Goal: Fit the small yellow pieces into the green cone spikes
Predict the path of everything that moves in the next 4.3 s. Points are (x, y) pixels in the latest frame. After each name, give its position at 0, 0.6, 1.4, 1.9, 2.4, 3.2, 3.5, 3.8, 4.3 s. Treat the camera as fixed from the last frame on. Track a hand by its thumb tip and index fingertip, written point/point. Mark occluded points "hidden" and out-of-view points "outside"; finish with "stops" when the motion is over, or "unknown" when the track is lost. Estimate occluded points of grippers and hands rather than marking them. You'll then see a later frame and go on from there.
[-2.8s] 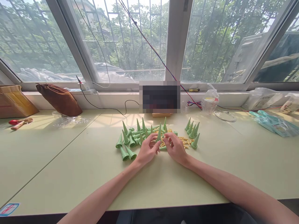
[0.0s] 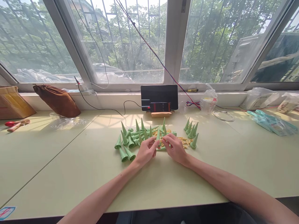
left hand: (160, 141)/(161, 143) (161, 143)/(161, 139) (161, 143)/(162, 137) (161, 143)/(162, 138) (161, 143)/(161, 138) (161, 142)/(162, 139) (160, 142)/(161, 138) (160, 141)/(161, 138) (164, 146)/(162, 137)
right hand: (164, 141)/(162, 143) (164, 140)/(166, 146) stops

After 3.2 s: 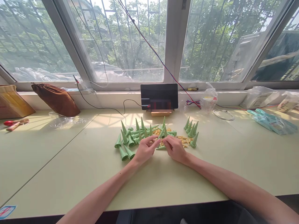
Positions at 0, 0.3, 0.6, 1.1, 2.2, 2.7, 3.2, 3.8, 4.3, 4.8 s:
left hand: (161, 141)/(162, 138) (160, 141)/(161, 137) (160, 140)/(161, 137) (164, 145)/(162, 136) (163, 147)/(160, 136) stops
right hand: (164, 141)/(166, 147) (164, 141)/(166, 147) (164, 140)/(166, 146) (165, 139)/(166, 146) (163, 141)/(167, 149) (163, 141)/(161, 143) (163, 141)/(161, 142) (162, 143)/(170, 151) stops

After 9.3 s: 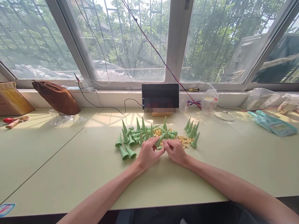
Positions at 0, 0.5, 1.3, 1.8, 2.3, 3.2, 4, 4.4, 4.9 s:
left hand: (164, 147)/(164, 140) (164, 148)/(164, 140) (164, 147)/(165, 140) (164, 148)/(165, 144) (164, 147)/(163, 140) (164, 146)/(164, 141) (164, 147)/(162, 147) (163, 146)/(164, 142) (163, 148)/(160, 151)

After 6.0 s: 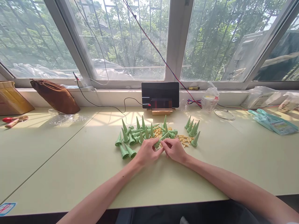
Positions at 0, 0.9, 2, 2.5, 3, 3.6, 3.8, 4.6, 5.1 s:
green cone spike: (161, 140) (161, 139) (162, 137) (163, 138) (164, 136) (164, 135) (164, 135) (156, 133) (154, 134)
left hand: (163, 147)/(161, 149) (163, 146)/(161, 148) (166, 144)/(165, 147) (166, 144)/(169, 144) (166, 144)/(169, 143) (166, 142)/(170, 141) (166, 142)/(170, 141) (162, 140)/(161, 135) (158, 139)/(156, 134)
right hand: (161, 142)/(164, 150) (161, 141)/(163, 149) (165, 135)/(164, 146) (163, 137)/(166, 146) (163, 137)/(166, 145) (167, 134)/(167, 143) (167, 134)/(167, 143) (165, 137)/(165, 138) (165, 140)/(164, 139)

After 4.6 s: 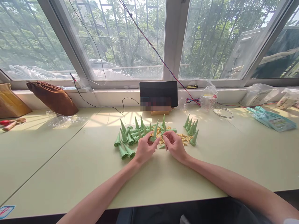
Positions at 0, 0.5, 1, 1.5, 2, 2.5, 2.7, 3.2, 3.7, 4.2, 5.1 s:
green cone spike: (155, 133) (153, 134) (154, 139) (156, 140) (156, 140) (156, 140) (156, 140) (156, 140) (158, 138) stops
left hand: (161, 140)/(160, 135) (157, 138)/(155, 134) (156, 142)/(155, 136) (158, 144)/(155, 136) (157, 137)/(154, 143) (152, 136)/(153, 143) (153, 136)/(156, 136) (155, 139)/(157, 137) (156, 139)/(158, 139) (156, 140)/(158, 139) (159, 141)/(161, 141)
right hand: (164, 136)/(164, 137) (164, 139)/(163, 139) (164, 137)/(164, 137) (166, 134)/(165, 133) (166, 133)/(168, 139) (167, 134)/(173, 143) (166, 135)/(169, 143) (164, 138)/(159, 136) (163, 139)/(160, 138) (164, 137)/(160, 137) (162, 142)/(158, 140)

